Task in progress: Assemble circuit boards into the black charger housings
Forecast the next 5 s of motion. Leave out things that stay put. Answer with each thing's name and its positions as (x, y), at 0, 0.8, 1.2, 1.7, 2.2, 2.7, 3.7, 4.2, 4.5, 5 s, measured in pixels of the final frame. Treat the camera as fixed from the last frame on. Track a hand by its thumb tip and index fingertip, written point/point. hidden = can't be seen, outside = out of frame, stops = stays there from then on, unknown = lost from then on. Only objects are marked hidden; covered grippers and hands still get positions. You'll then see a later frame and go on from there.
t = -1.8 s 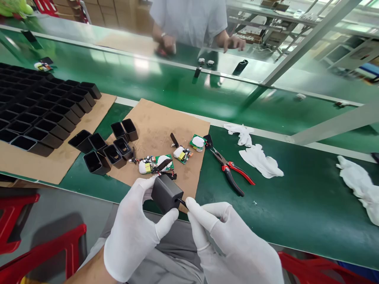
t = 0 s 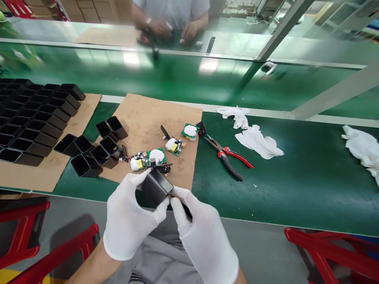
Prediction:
black charger housing: (156, 187) (168, 194) (165, 194) (160, 195) (163, 196) (170, 196) (167, 192) (176, 194) (180, 189) (183, 190)
green circuit board with black plug cap: (160, 166) (167, 168) (164, 170) (163, 172) (165, 174) (171, 168) (164, 167) (176, 187) (178, 180) (182, 181)
black tweezers: (184, 207) (200, 218) (184, 202) (186, 212) (189, 214) (220, 182) (214, 183) stops
left hand: (158, 192)/(151, 175) (170, 205)/(166, 187) (168, 197)/(158, 178) (164, 197)/(152, 182) (166, 201)/(155, 182) (177, 198)/(170, 191) (168, 188)/(168, 182) (155, 177)/(164, 176) (141, 184)/(147, 178) (141, 182)/(144, 177)
right hand: (180, 199)/(167, 192) (195, 210)/(183, 199) (190, 203)/(178, 189) (180, 203)/(167, 197) (184, 205)/(169, 197) (217, 176)/(214, 165) (171, 210)/(178, 191) (175, 195)/(179, 177) (181, 191)/(178, 179) (183, 190)/(180, 181)

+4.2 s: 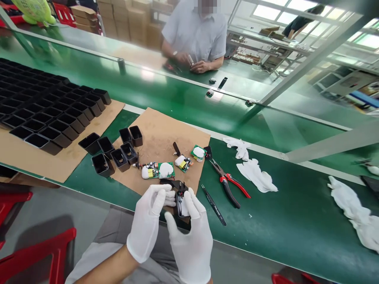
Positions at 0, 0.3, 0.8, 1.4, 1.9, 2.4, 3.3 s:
green circuit board with black plug cap: (182, 201) (183, 195) (186, 197) (181, 197) (180, 195) (185, 199) (194, 209)
left hand: (167, 188)/(172, 189) (152, 193)/(157, 188) (152, 191)/(155, 187) (152, 191)/(155, 187) (154, 191)/(156, 187) (154, 193)/(156, 188) (173, 214)/(179, 191)
right hand: (179, 209)/(186, 193) (183, 206)/(184, 195) (186, 206)/(185, 196) (184, 205)/(182, 197) (184, 208)/(182, 200) unknown

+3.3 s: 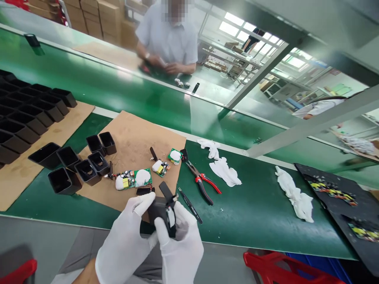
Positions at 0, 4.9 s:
black charger housing: (160, 215) (148, 203)
green circuit board with black plug cap: (171, 211) (200, 179)
red and black pliers: (199, 177) (261, 225)
left hand: (150, 220)/(155, 197) (154, 219)/(149, 185)
right hand: (158, 218)/(171, 203) (272, 225)/(265, 221)

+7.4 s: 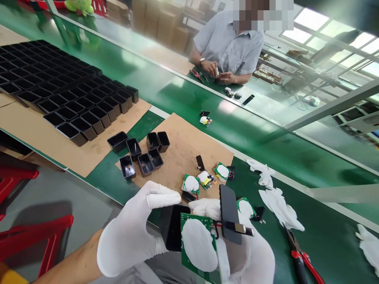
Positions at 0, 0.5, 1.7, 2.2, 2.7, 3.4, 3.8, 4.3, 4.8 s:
black charger housing: (174, 227) (171, 228) (170, 229) (172, 226) (173, 208) (207, 213) (220, 222) (214, 224) (205, 216)
green circuit board with yellow transformer and plug cap: (200, 243) (193, 240) (182, 234) (180, 229) (181, 205) (209, 185) (212, 190) (231, 228) (211, 211)
green circuit board with white paste: (191, 185) (191, 185) (191, 185) (191, 185) (191, 185) (191, 185) (191, 188) (188, 170) (188, 170)
left hand: (184, 234)/(182, 201) (183, 236)/(183, 202) (182, 234)/(183, 203) (188, 242)/(184, 202) (181, 218)/(177, 188) (180, 208)/(177, 185) (180, 205)/(191, 183) (182, 181)/(189, 169) (178, 195)/(178, 177)
right hand: (188, 256)/(208, 205) (183, 280)/(207, 213) (172, 268)/(195, 212) (165, 253)/(173, 215) (169, 223)/(178, 201) (201, 216)/(205, 203) (227, 224)/(213, 209) (224, 236)/(234, 229) (208, 222)/(208, 210)

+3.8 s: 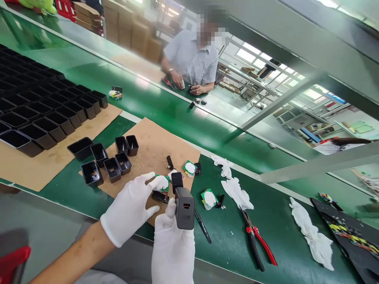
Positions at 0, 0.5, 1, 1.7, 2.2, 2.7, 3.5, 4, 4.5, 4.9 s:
black charger housing: (185, 209) (182, 213) (173, 207) (173, 207) (172, 207) (172, 207) (171, 206) (183, 209) (169, 203) (165, 204)
green circuit board with yellow transformer and plug cap: (177, 182) (194, 213) (177, 201) (175, 201) (174, 202) (174, 202) (174, 200) (178, 186) (172, 199) (166, 202)
green circuit board with white paste: (161, 184) (158, 168) stops
left hand: (152, 202)/(160, 179) (153, 179)/(158, 166) (148, 192)/(147, 175) (149, 193)/(148, 177) (148, 194)/(148, 177) (148, 194)/(148, 178) (149, 195)/(148, 179) (149, 194)/(148, 179) (147, 193)/(148, 180) (150, 209)/(156, 190)
right hand: (189, 209)/(178, 198) (188, 221)/(196, 213) (176, 212)/(174, 201) (175, 211)/(181, 198) (175, 212)/(178, 201) (172, 212)/(178, 199) (171, 210)/(171, 198) (187, 214)/(174, 201) (169, 208)/(175, 193) (167, 211)/(172, 196)

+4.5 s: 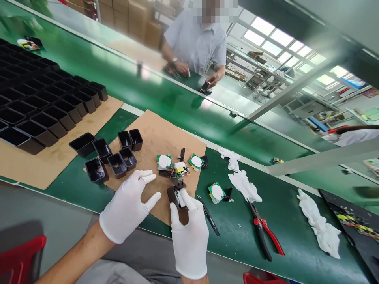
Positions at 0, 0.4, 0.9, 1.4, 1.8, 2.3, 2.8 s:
black charger housing: (177, 199) (173, 200) (168, 201) (169, 199) (170, 197) (173, 195) (170, 193)
green circuit board with yellow transformer and plug cap: (180, 195) (174, 198) (171, 199) (170, 198) (171, 194) (175, 193) (171, 189)
left hand: (154, 189)/(155, 176) (158, 205)/(163, 186) (158, 204)/(162, 192) (156, 197)/(162, 180) (156, 195)/(157, 176) (151, 188)/(152, 175) (151, 190)/(152, 177)
right hand: (177, 204)/(183, 189) (176, 207)/(180, 192) (185, 209)/(181, 194) (174, 207)/(176, 195) (172, 206)/(166, 194) (172, 198)/(175, 184) (172, 203)/(168, 192)

